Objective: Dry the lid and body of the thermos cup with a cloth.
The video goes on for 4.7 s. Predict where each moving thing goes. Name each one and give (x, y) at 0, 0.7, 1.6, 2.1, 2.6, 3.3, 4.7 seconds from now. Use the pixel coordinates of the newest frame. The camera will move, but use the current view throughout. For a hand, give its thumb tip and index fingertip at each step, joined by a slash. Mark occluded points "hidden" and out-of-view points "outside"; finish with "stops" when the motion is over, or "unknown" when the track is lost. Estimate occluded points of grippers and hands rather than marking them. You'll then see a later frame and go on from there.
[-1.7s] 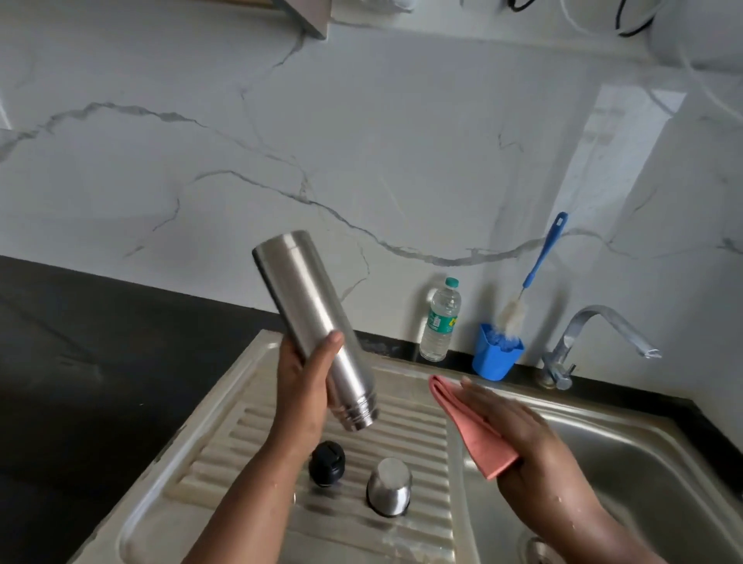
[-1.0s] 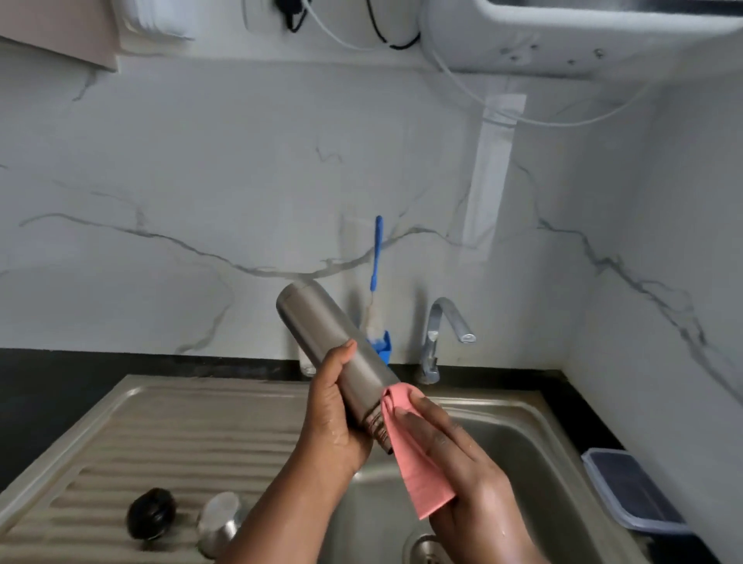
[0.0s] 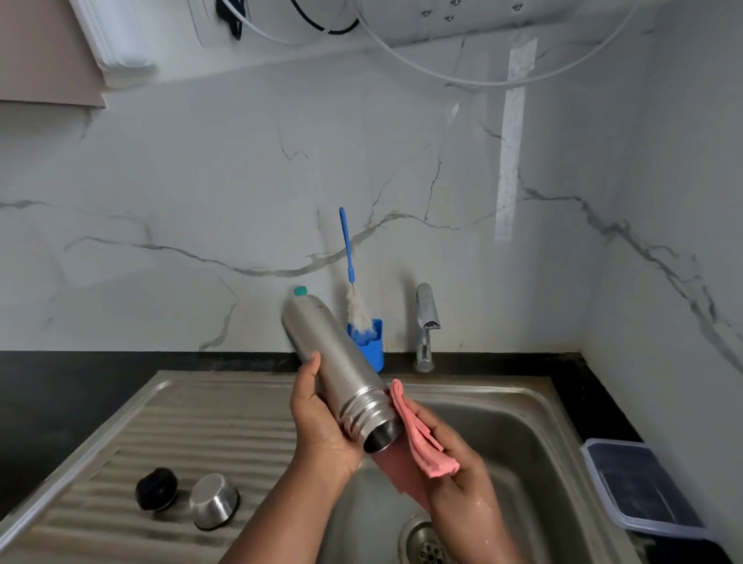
stainless steel thermos body: (341, 370) (344, 373) (344, 364) (346, 393) (387, 438) hidden (347, 428)
pink cloth: (416, 444) (431, 449) (423, 467) (467, 393) (415, 370) (366, 457) (377, 412)
left hand: (327, 346)/(356, 354) (325, 344)/(361, 356) (346, 352)/(330, 349) (335, 360)/(355, 380) (363, 373)/(417, 424) unknown
right hand: (396, 466)/(384, 424) (416, 436)/(402, 401) (424, 475)/(393, 443) (443, 404)/(429, 385) (417, 403)/(388, 363) (359, 474)/(353, 448) (382, 444)/(354, 393)

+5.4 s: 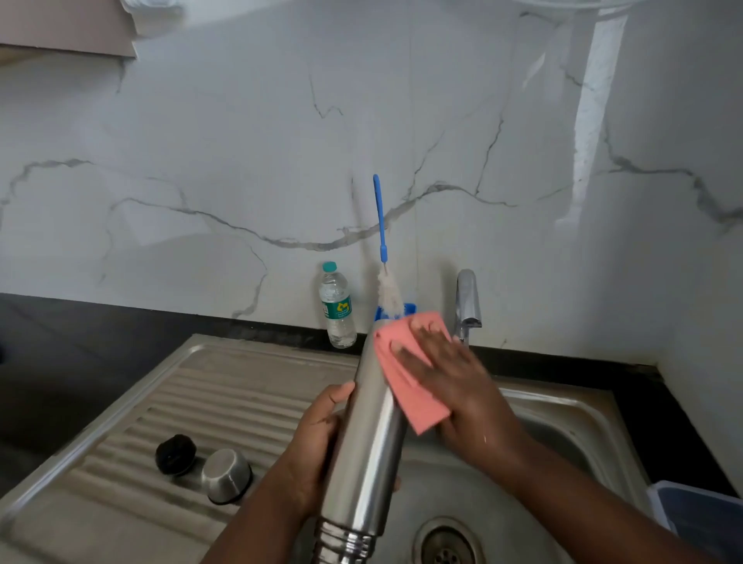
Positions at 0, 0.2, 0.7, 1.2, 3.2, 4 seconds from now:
stainless steel thermos body: (369, 442) (355, 424) (345, 417) (357, 441) (377, 437) (388, 446)
pink cloth: (412, 370) (370, 495) (371, 431) (390, 358) (440, 342) (399, 417)
left hand: (364, 395)/(404, 430) (354, 383)/(399, 410) (350, 371)/(391, 378) (342, 357)/(409, 404) (410, 444)/(387, 372) (401, 502)/(397, 411)
right hand: (420, 402)/(398, 337) (383, 559)/(350, 507) (374, 468)/(343, 405) (391, 380)/(371, 322) (414, 384)/(405, 334) (435, 454)/(381, 350)

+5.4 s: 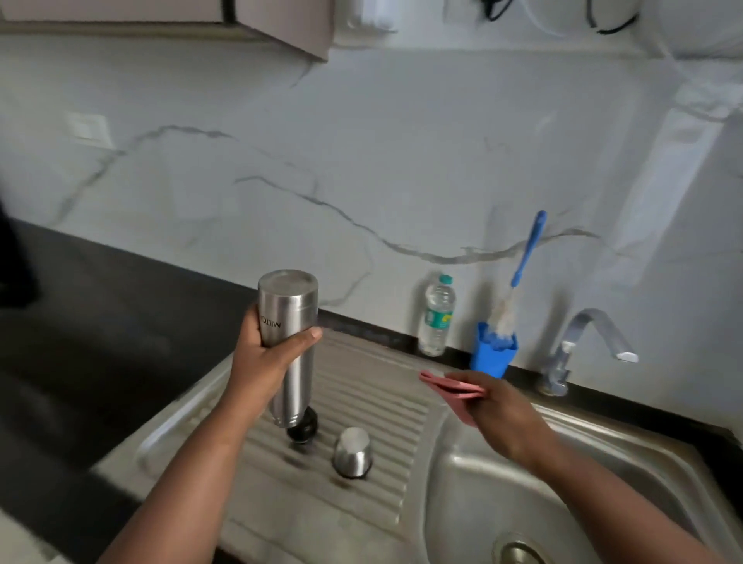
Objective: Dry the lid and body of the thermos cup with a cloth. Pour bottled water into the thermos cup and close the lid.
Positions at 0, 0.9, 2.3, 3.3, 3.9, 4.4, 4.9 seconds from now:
stainless steel thermos body: (289, 344) (235, 359) hidden hidden hidden (234, 349) (234, 349)
pink cloth: (455, 394) (305, 381) (732, 531) outside outside hidden hidden
left hand: (321, 335)/(291, 300) (265, 350)/(225, 324) (666, 534)/(605, 449) outside/(675, 468) (648, 556)/(598, 458) (516, 450)/(477, 373) (451, 336)/(414, 284)
right hand: (461, 396)/(441, 388) (325, 382)/(299, 348) outside/(733, 488) outside outside (638, 468)/(645, 433) (460, 309)/(460, 295)

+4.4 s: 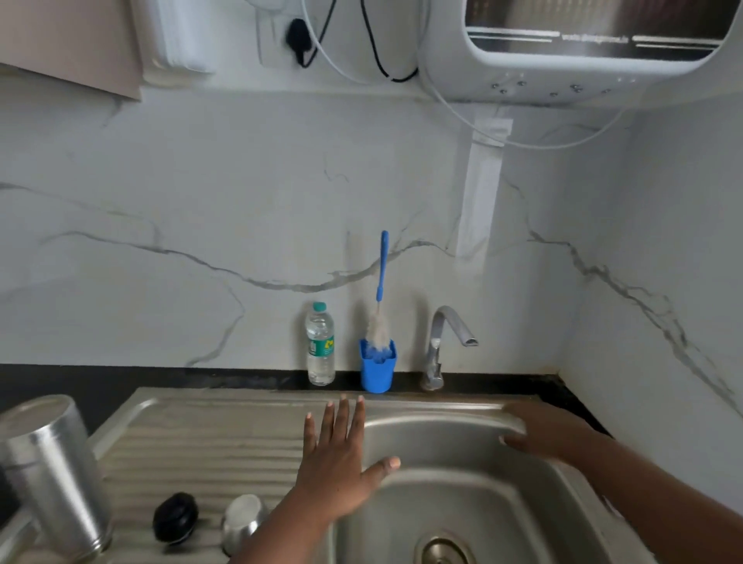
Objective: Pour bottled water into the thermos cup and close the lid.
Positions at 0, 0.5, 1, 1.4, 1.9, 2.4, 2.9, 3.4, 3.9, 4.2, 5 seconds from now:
clear plastic water bottle: (320, 345) (320, 345) (320, 345) (315, 351) (265, 380) (240, 393) (215, 402) (211, 417) (216, 406) (244, 399) (270, 442)
teal bottle cap: (319, 307) (319, 307) (316, 307) (318, 306) (265, 308) (242, 313) (241, 398) (241, 460) (247, 464) stops
left hand: (397, 459)/(355, 394) (330, 363)/(285, 320) (344, 340)/(313, 328) (328, 345)/(311, 330) (289, 370)/(273, 340) (265, 380)/(251, 348) (239, 395)/(214, 367) (239, 407)/(204, 385) (249, 393)/(208, 369) (277, 388)/(240, 355) (91, 514)/(135, 450)
right hand: (497, 434)/(498, 401) (332, 334)/(331, 320) (309, 307)/(316, 311) (319, 309)/(316, 314) (277, 305)/(253, 307) (245, 322)/(230, 317) (259, 416)/(260, 406) (239, 471)/(246, 460) (219, 449)/(226, 388) (221, 422)/(228, 375) (239, 468)/(257, 409)

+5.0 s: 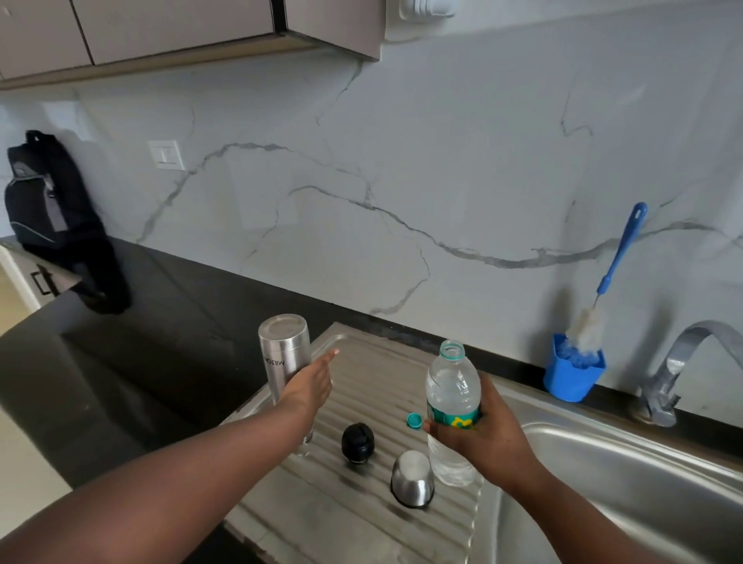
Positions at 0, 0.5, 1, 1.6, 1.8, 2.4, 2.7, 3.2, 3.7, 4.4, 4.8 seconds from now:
stainless steel thermos body: (288, 374) (294, 346) (449, 380) (742, 528) outside (699, 536) (680, 528) (660, 517) (662, 527) (684, 556) (670, 550)
clear plastic water bottle: (453, 415) (452, 409) (597, 453) outside outside outside outside outside outside outside outside
left hand: (304, 413)/(334, 374) (306, 359)/(329, 337) (484, 401)/(471, 344) outside/(718, 480) outside outside/(684, 474) outside/(679, 473) (657, 557)/(677, 468) outside/(670, 479) outside/(678, 515) outside/(658, 513)
right hand: (425, 431)/(448, 379) (423, 426)/(445, 377) (553, 459)/(583, 397) outside outside outside outside outside outside outside outside

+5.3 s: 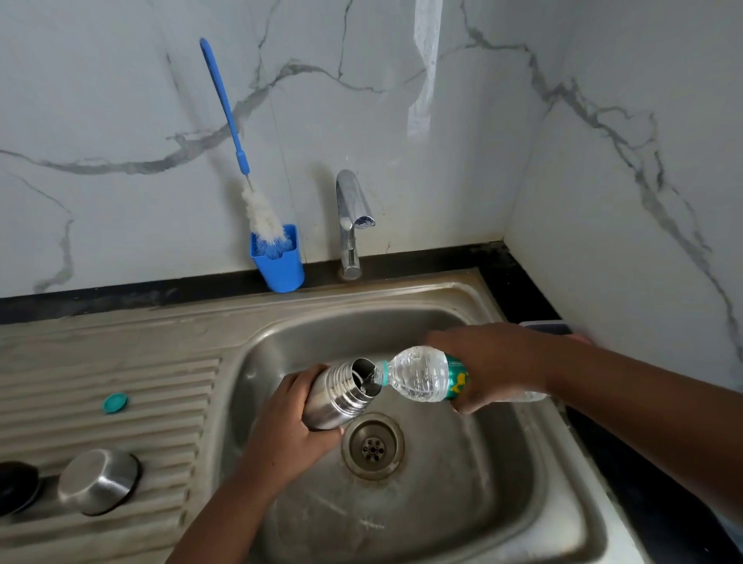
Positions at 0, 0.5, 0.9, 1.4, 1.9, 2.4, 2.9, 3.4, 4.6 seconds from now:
left hand: (341, 433)/(327, 366) (336, 439)/(326, 371) (330, 439)/(323, 372) (329, 442)/(323, 372) stops

